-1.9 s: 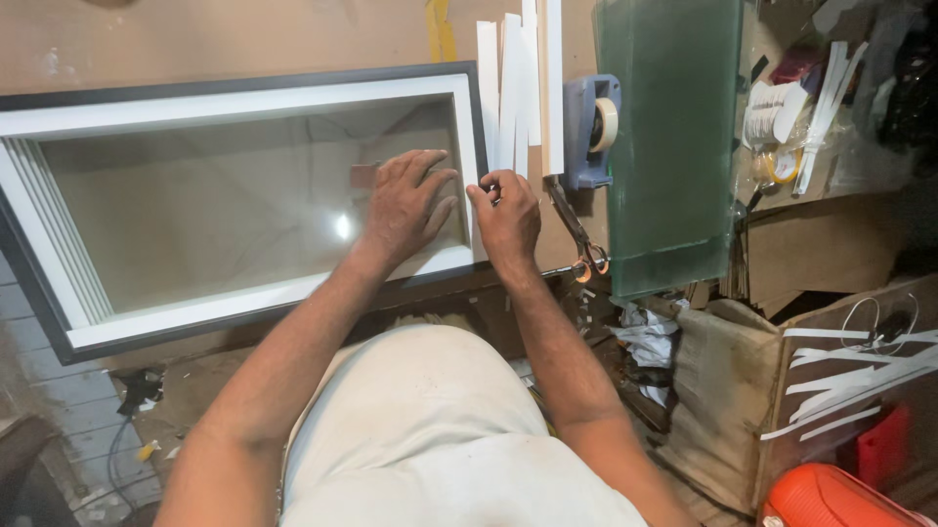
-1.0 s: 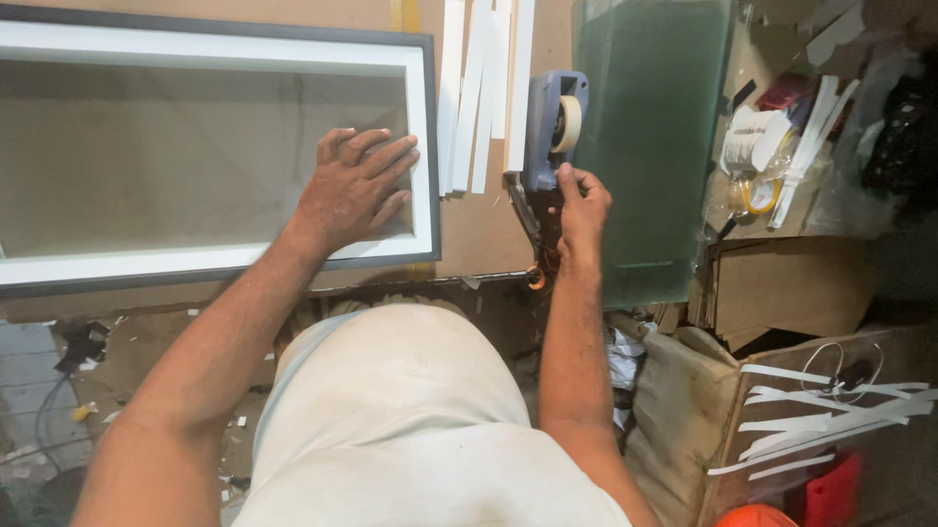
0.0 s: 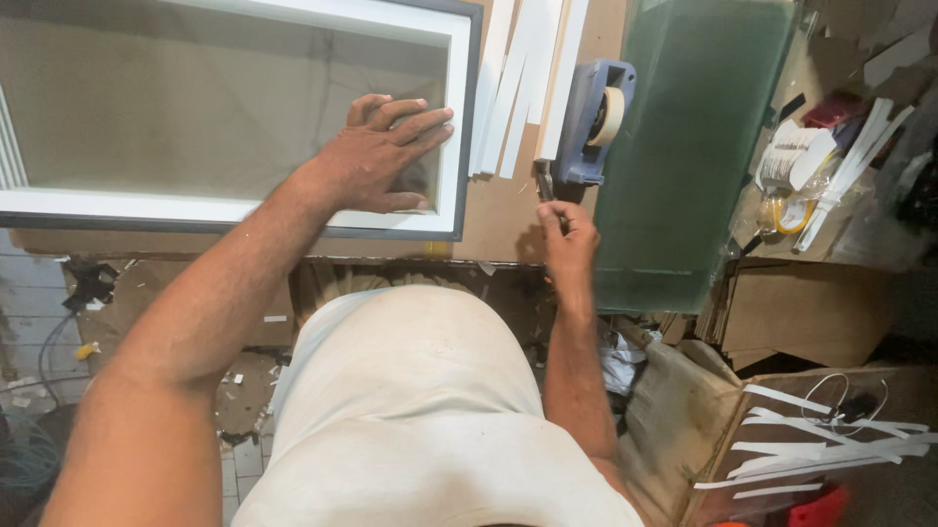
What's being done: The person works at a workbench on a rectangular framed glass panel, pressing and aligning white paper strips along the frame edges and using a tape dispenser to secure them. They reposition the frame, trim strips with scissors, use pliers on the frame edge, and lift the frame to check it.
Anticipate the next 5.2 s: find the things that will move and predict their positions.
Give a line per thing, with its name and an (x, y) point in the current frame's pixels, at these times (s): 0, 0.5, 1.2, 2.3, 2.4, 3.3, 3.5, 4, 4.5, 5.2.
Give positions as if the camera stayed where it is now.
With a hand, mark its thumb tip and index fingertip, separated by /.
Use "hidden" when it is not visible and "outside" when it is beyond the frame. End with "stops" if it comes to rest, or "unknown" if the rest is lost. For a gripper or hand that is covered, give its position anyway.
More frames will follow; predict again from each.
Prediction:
white paper strip: (523, 85) (523, 85) (523, 85) (523, 85) (523, 85) (523, 85) (523, 85) hidden hidden (530, 32)
left hand: (421, 207)/(445, 131) (409, 222)/(440, 129) (384, 219)/(420, 130) (391, 221)/(431, 129) (393, 220)/(430, 130) (444, 117)/(443, 74) (430, 55)/(416, 13) (429, 23)/outside (429, 17)/outside (435, 37)/outside
right hand: (543, 209)/(546, 209) (429, 220)/(437, 194) (412, 226)/(435, 192) (589, 167)/(580, 174) (580, 178)/(573, 182) (564, 189)/(565, 192) (530, 96)/(526, 102) outside outside (500, 97)/(516, 105)

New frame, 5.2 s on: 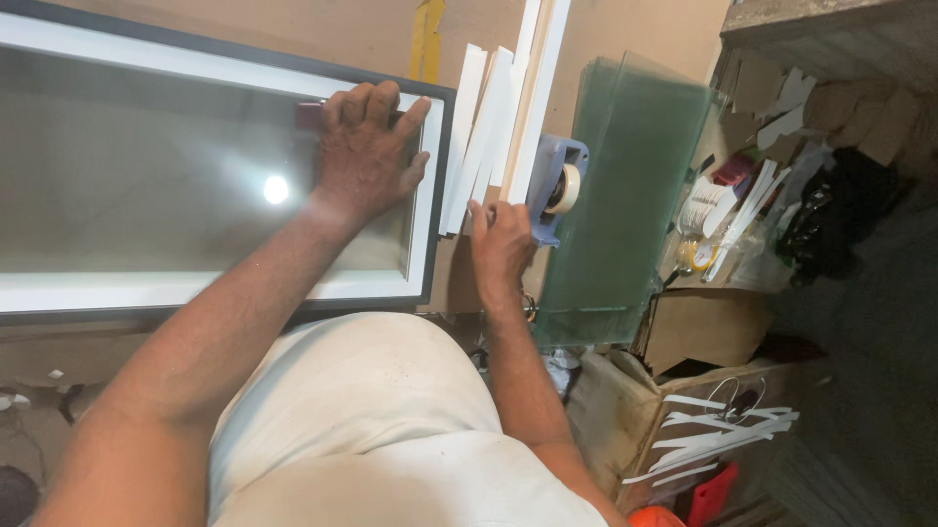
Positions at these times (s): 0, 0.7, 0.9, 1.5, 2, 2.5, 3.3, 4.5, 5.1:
white paper strip: (500, 135) (508, 189) (501, 199) (382, 237) (233, 237) (11, 218) outside outside outside
left hand: (421, 158)/(424, 103) (435, 185)/(441, 137) (487, 233)/(486, 197) (395, 272)/(388, 248) (228, 267)/(226, 242) outside outside outside outside
right hand: (476, 204)/(490, 210) (488, 265)/(488, 267) (486, 299)/(480, 295) (559, 239)/(552, 240) (542, 245)/(540, 249) (519, 257)/(524, 263) (106, 379)/(125, 380) outside outside

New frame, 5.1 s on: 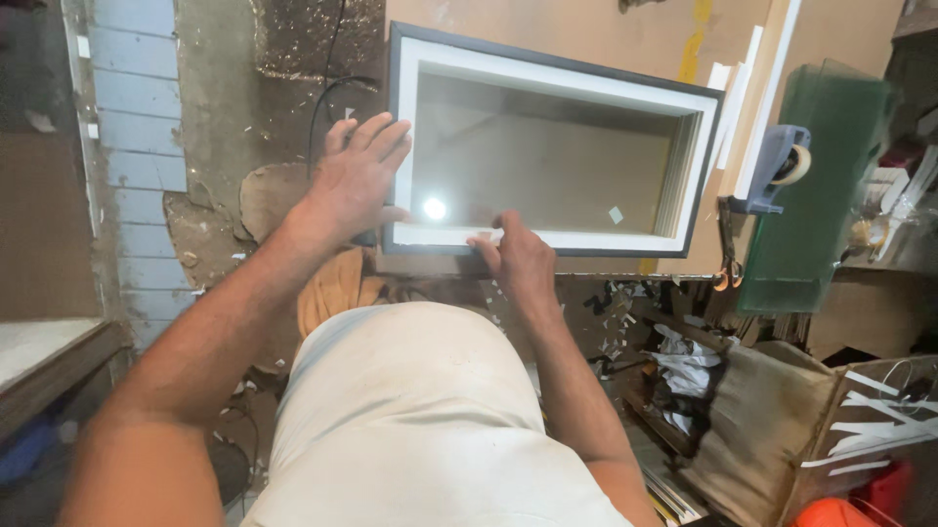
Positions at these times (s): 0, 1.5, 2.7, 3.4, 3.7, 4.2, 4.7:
white paper strip: (405, 143) (451, 142) (434, 42) (430, 37) (430, 28) (418, 77) (405, 128)
left hand: (402, 220)/(404, 141) (436, 265)/(418, 263) (491, 93)/(456, 39) (493, 91)/(435, 30) (489, 86)/(441, 20) (480, 97)/(447, 23) (379, 156)/(331, 107)
right hand: (469, 240)/(501, 222) (804, 201)/(794, 203) (550, 46)/(543, 41) outside outside (484, 48)/(437, 13) (473, 47)/(442, 13)

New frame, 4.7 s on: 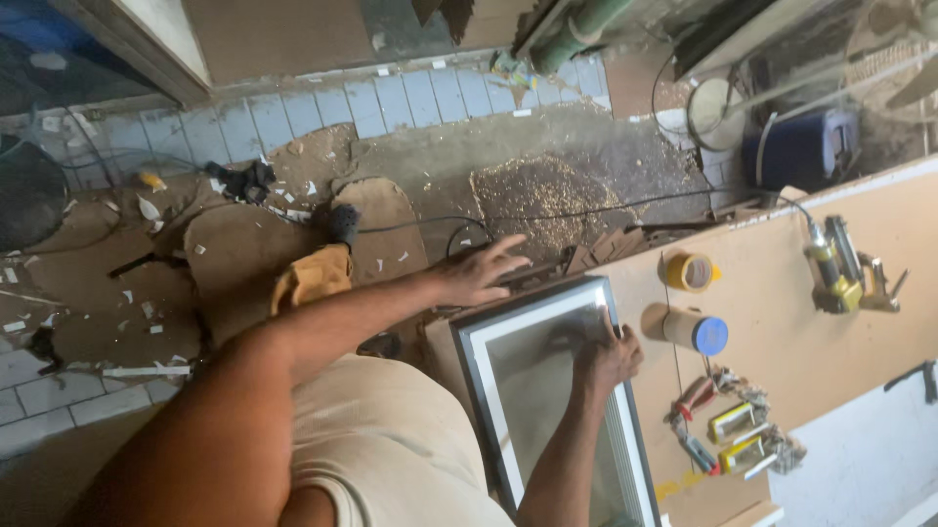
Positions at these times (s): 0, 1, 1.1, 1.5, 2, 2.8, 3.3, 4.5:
left hand: (510, 298)/(531, 256) (227, 31)/(223, 27) outside outside outside outside outside outside
right hand: (595, 333)/(605, 304) (527, 34)/(519, 21) outside outside outside outside outside outside

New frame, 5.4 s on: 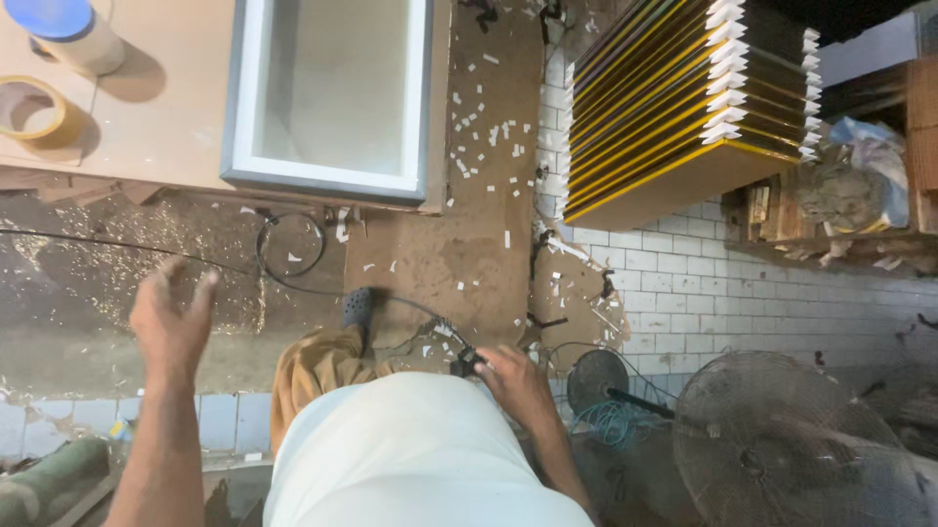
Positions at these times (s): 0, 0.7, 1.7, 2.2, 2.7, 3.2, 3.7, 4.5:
black frame with glass and white lining: (334, 73) (347, 2) outside outside stops
empty black picture frame: hidden hidden hidden outside outside outside outside (345, 7)
left hand: (215, 266)/(179, 248) (245, 76)/(230, 112) (334, 186)/(338, 197) unknown
right hand: (479, 369)/(479, 350) (430, 115)/(437, 146) outside outside outside outside outside outside

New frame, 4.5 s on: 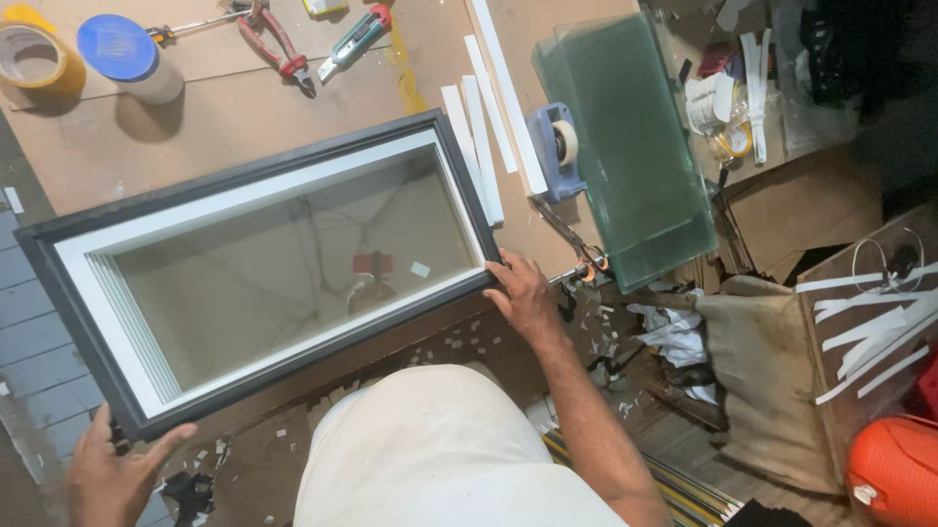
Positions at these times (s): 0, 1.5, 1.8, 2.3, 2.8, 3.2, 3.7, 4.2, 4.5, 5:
empty black picture frame: (267, 266) (294, 251) stops
clear glass pane: (627, 146) (622, 147) (678, 149) (723, 170) (472, 246) (374, 270) (334, 275) stops
left hand: (178, 426)/(127, 405) (384, 379)/(370, 373) (392, 379)/(379, 377) (618, 308)/(600, 238) (602, 331)/(550, 225) (456, 342)/(382, 245) (438, 373)/(359, 258) (450, 387)/(373, 285) (385, 362)/(312, 267) (281, 346)/(204, 290)
right hand: (491, 292)/(490, 262) (681, 270)/(675, 274) (761, 259)/(748, 260) (839, 287)/(835, 258) (685, 269)/(658, 235) (614, 265)/(588, 233) (570, 273)/(544, 242) (553, 269)/(528, 240) (551, 278)/(525, 250) (560, 276)/(535, 248)

